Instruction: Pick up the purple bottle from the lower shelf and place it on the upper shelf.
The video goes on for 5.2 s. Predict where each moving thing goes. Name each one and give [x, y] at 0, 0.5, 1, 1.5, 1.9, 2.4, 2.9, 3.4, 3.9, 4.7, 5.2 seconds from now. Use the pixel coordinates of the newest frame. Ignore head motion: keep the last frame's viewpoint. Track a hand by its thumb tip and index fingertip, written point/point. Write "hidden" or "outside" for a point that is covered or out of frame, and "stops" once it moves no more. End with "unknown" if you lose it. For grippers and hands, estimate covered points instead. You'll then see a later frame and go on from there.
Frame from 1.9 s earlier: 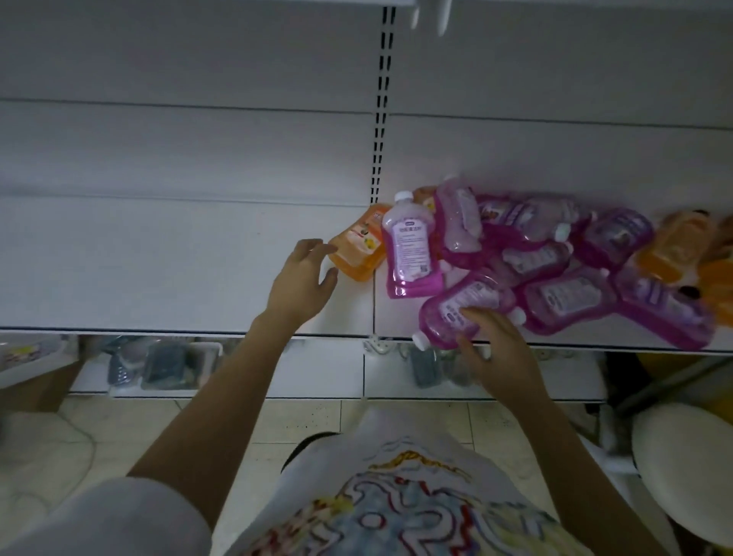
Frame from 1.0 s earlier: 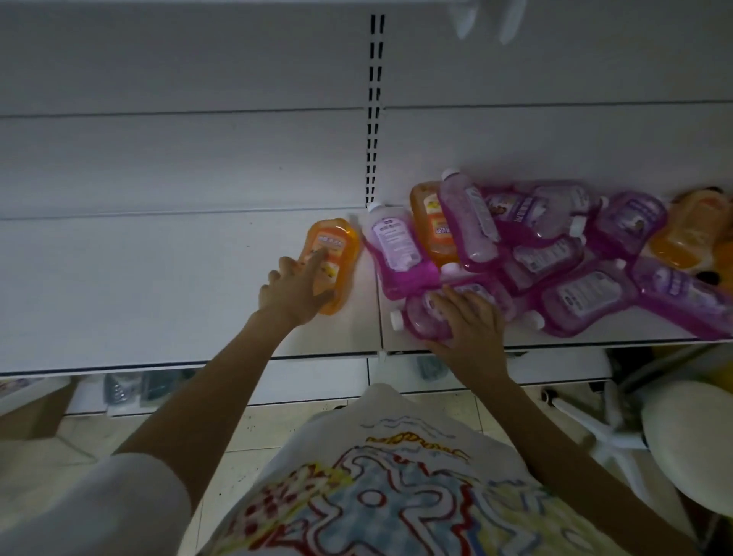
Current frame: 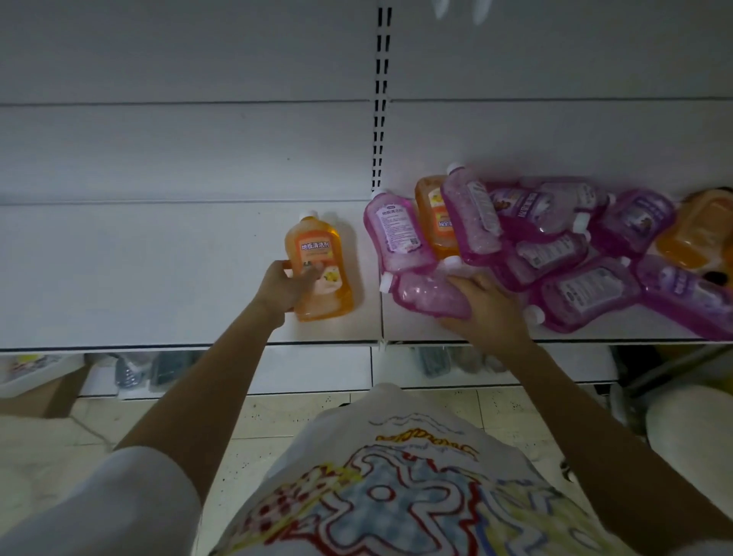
orange floor cleaner bottle: [318, 269] [335, 263] [259, 354] hidden hidden outside outside outside stops
purple floor cleaner bottle: [433, 293] [473, 274] [426, 390] hidden hidden hidden hidden hidden outside outside outside
left hand: [323, 260]/[312, 267] [336, 279]/[314, 257] [243, 424]/[222, 345] unknown
right hand: [433, 315]/[444, 275] [488, 284]/[462, 269] [445, 402]/[421, 375] unknown

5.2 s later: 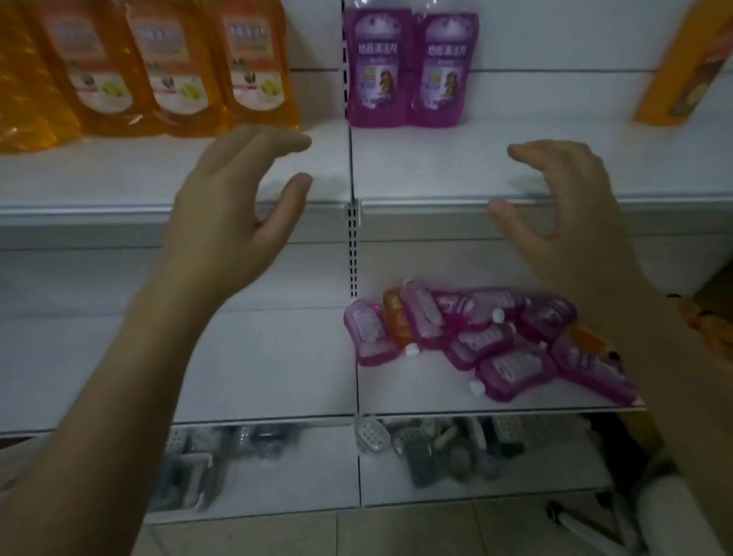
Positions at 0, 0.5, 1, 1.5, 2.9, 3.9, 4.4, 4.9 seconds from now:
purple floor cleaner bottle: [370, 331] [370, 331] [370, 331] [370, 331] [348, 339] [354, 367] [359, 353] [334, 381]
purple floor cleaner bottle: [424, 312] [424, 312] [424, 312] [424, 312] [447, 315] [458, 336] [477, 340] [510, 389]
left hand: [303, 168]/[298, 136] [283, 478]/[287, 453] [309, 451]/[310, 430] [366, 355]/[359, 332] [358, 341]/[333, 337] [359, 376]/[349, 369] [368, 375]/[357, 361] [346, 426]/[331, 390]
right hand: [493, 200]/[511, 153] [434, 498]/[436, 457] [453, 478]/[452, 447] [430, 350]/[436, 325] [440, 325]/[443, 312] [457, 354]/[454, 333] [478, 361]/[472, 341] [511, 425]/[502, 383]

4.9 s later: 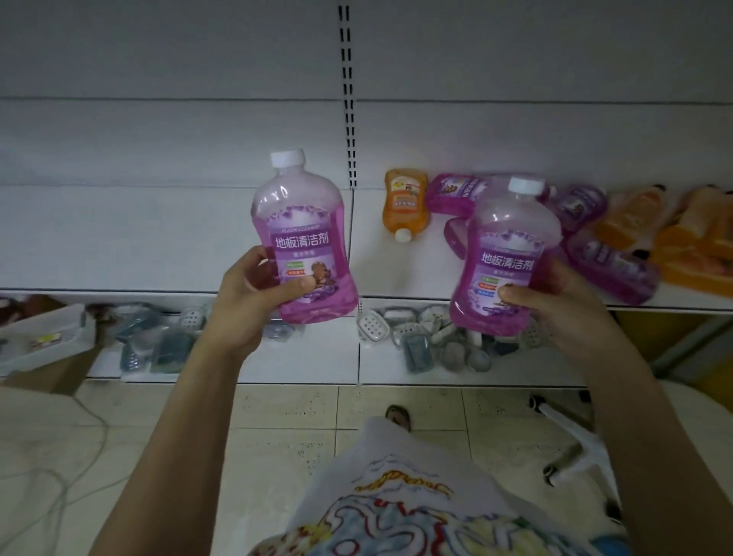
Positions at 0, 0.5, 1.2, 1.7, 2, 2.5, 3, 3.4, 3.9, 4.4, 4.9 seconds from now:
purple floor cleaner bottle: [305, 241] outside outside outside outside outside outside outside outside outside hidden
purple floor cleaner bottle: [505, 259] outside outside outside outside outside outside outside outside outside hidden
right hand: [500, 297]/[499, 257] outside outside outside outside outside outside outside outside [720, 151]/[701, 109] [527, 365]/[521, 345]

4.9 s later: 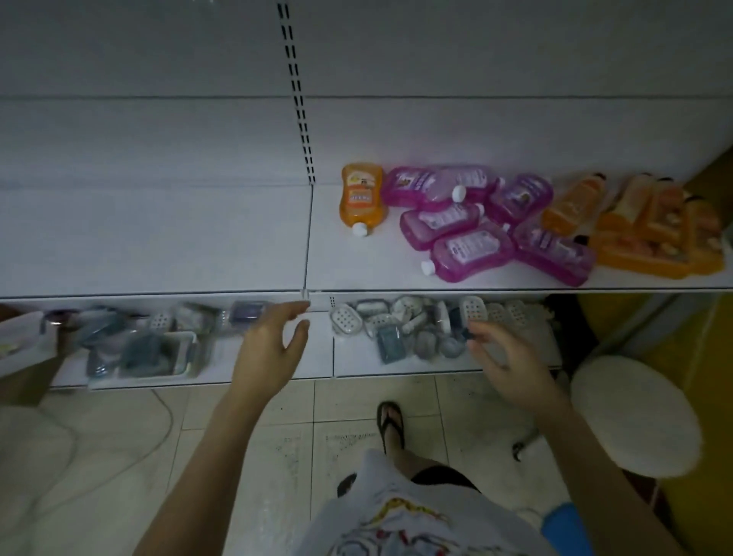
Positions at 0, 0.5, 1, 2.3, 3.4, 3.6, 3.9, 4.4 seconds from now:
orange floor cleaner bottle: [362, 197] [362, 197] [362, 192] [322, 241] [262, 229] [210, 262] [74, 319] outside
purple floor cleaner bottle: [420, 188] [420, 188] [422, 186] [379, 202] [415, 221] [377, 240] [288, 270] [92, 249]
left hand: [302, 322]/[304, 305] [340, 237]/[340, 226] [369, 221]/[363, 187] [322, 225]/[305, 206] [276, 231]/[248, 225] [218, 277]/[199, 255] [86, 343]/[61, 311] outside
right hand: [467, 345]/[463, 326] [455, 240]/[450, 236] [438, 196]/[454, 181] [373, 209]/[393, 181] [423, 223]/[417, 204] [382, 246]/[376, 225] [285, 282]/[280, 253] [58, 267]/[47, 220]

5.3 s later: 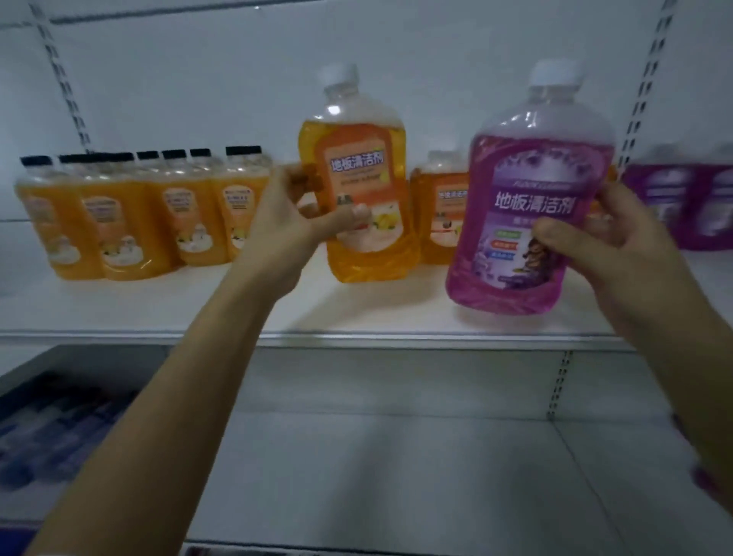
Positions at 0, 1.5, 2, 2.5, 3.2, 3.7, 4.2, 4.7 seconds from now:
orange floor cleaner bottle: [360, 183] [448, 217] [448, 217] [448, 217] [448, 217] [448, 217] [448, 217] hidden
purple floor cleaner bottle: [531, 197] [721, 241] outside outside [685, 202] [677, 207] [677, 207] hidden
left hand: [369, 208]/[333, 166] [483, 234]/[469, 194] outside/[710, 254] outside outside/[710, 284] [732, 261]/[701, 238] outside outside
right hand: [550, 222]/[549, 177] outside outside outside [706, 212]/[692, 198] outside outside outside

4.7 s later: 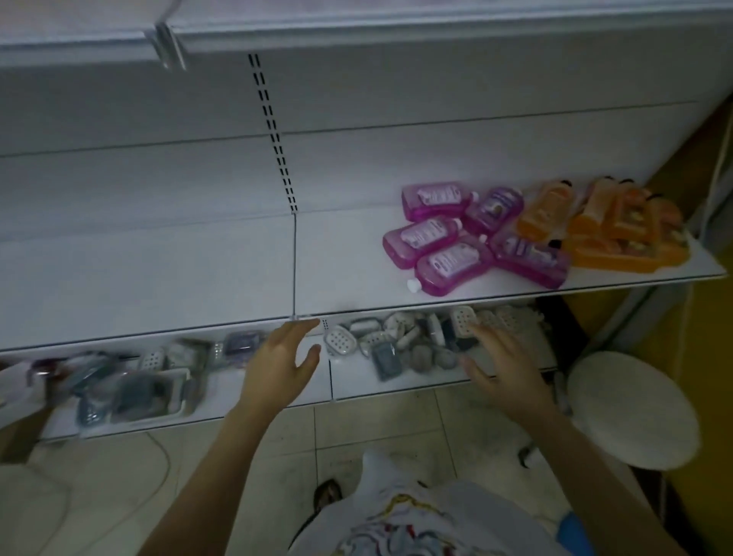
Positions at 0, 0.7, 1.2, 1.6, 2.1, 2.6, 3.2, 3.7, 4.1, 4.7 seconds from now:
purple floor cleaner bottle: [420, 240] [420, 240] [427, 238] [418, 243] [365, 247] [383, 250] [358, 248] [356, 251] [310, 287] [250, 53]
purple floor cleaner bottle: [451, 265] [451, 265] [448, 266] [442, 274] [438, 259] [454, 252] [470, 232] [480, 239] [467, 276] [529, 157]
left hand: [315, 349]/[315, 324] [397, 294]/[396, 279] [415, 242]/[413, 220] [411, 256]/[402, 233] [383, 261]/[345, 243] [377, 238]/[383, 243] [369, 243]/[354, 249] [379, 262]/[345, 243] [329, 318]/[290, 282] [262, 129]/[192, 18]
right hand: [463, 359]/[465, 327] [504, 318]/[499, 311] [475, 268]/[467, 249] [460, 291]/[454, 255] [439, 254]/[453, 243] [453, 232]/[450, 237] [478, 232]/[478, 222] [502, 252]/[496, 222] [482, 309]/[484, 261] [543, 226]/[572, 136]

